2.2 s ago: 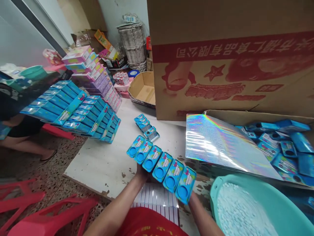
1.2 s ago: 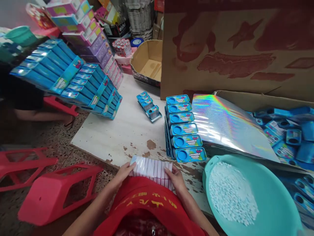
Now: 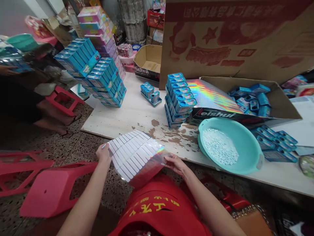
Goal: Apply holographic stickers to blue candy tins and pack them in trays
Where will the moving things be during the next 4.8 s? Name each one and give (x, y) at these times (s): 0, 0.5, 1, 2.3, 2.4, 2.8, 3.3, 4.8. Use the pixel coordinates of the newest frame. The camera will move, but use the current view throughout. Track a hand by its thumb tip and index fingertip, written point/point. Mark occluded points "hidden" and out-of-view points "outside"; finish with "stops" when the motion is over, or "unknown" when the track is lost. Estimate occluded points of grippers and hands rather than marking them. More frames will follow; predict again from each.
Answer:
holographic sticker sheet: (136, 156) (144, 161) (140, 172) (162, 157) (163, 152) (160, 141) stops
left hand: (109, 144)/(108, 144) (119, 142)/(118, 137) (114, 151)/(116, 147) (144, 147)/(144, 151) (146, 141)/(145, 145) (148, 131)/(145, 134) (148, 128)/(144, 132) (176, 130)/(175, 134)
right hand: (165, 158)/(163, 155) (172, 164)/(169, 159) (168, 163)/(163, 158) (180, 143)/(181, 147) (181, 138)/(182, 142) (177, 129)/(178, 133) (179, 130)/(179, 133) (180, 135)/(179, 131)

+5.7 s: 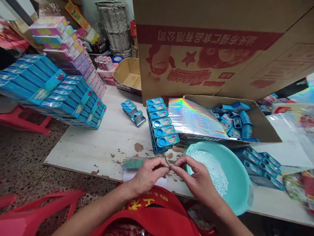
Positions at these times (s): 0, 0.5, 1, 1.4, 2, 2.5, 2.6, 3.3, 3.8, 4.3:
holographic sticker sheet: (140, 172) (140, 172) (140, 172) (147, 167) stops
small holographic sticker: (170, 168) (162, 141) stops
small holographic sticker: hidden hidden hidden hidden hidden hidden hidden (164, 164) (167, 159) (159, 132)
left hand: (170, 171)/(168, 172) (155, 140)/(156, 139) (153, 145)/(153, 142) (148, 150)/(148, 150) (155, 161)/(153, 155) (153, 159)/(154, 160) (154, 159)/(154, 160) (159, 159)/(159, 166) (160, 157)/(160, 162) (153, 132)/(153, 128)
right hand: (173, 166)/(175, 170) (168, 138)/(168, 140) (170, 137)/(175, 133) (184, 150)/(183, 147) (167, 166)/(167, 158) (161, 167)/(159, 161) (162, 167)/(159, 165) (172, 162)/(174, 166) (173, 160)/(176, 165) (165, 128)/(168, 132)

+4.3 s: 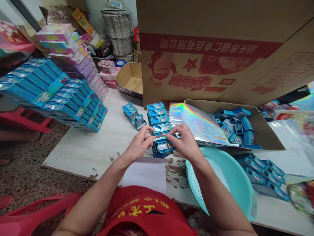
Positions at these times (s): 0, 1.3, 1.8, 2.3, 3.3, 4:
left hand: (155, 137)/(154, 133) (152, 163)/(151, 165) stops
right hand: (166, 134)/(169, 137) (161, 166)/(160, 161) (159, 171)/(160, 173) (163, 169)/(166, 173) (162, 167)/(162, 166) (163, 167)/(163, 165)

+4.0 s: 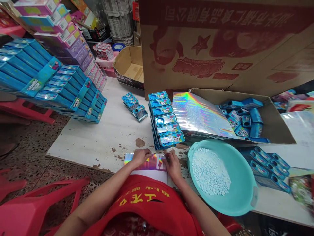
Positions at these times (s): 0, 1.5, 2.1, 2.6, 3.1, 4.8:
holographic sticker sheet: (146, 165) (142, 171) (142, 171) (142, 171) (142, 171) (142, 169)
small holographic sticker: hidden (163, 161) (164, 139) (161, 122) (161, 121) (168, 119)
left hand: (151, 154)/(151, 155) (157, 162)/(158, 166) (157, 142)/(157, 134) (153, 121)/(152, 117) (151, 129)/(155, 120) (148, 155)/(148, 158)
right hand: (164, 158)/(165, 156) (169, 163)/(170, 167) (169, 139)/(172, 143) (166, 117)/(167, 120) (166, 117)/(172, 116) (152, 164)/(151, 159)

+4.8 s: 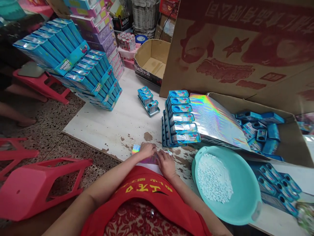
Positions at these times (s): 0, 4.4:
holographic sticker sheet: (149, 160) (158, 156)
left hand: (155, 149)/(154, 152) (153, 124)/(149, 106)
right hand: (158, 158)/(157, 153) (192, 139)/(192, 144)

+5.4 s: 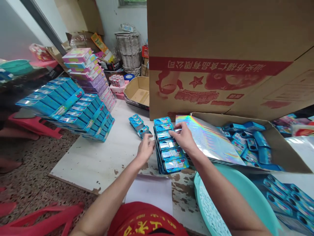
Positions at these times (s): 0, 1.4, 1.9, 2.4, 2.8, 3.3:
holographic sticker sheet: (150, 191) (147, 192) (145, 196) (145, 196) (145, 196) (151, 190)
small holographic sticker: hidden hidden (157, 192) (159, 128) (163, 127) (164, 127)
left hand: (155, 140)/(154, 135) (148, 177)/(149, 179) (156, 193)/(161, 184) (154, 129)/(155, 125) (158, 129)/(156, 131) (142, 186)/(143, 176)
right hand: (168, 131)/(174, 128) (154, 190)/(152, 187) (164, 196)/(165, 201) (163, 126)/(166, 129) (166, 125)/(171, 121) (197, 175)/(202, 172)

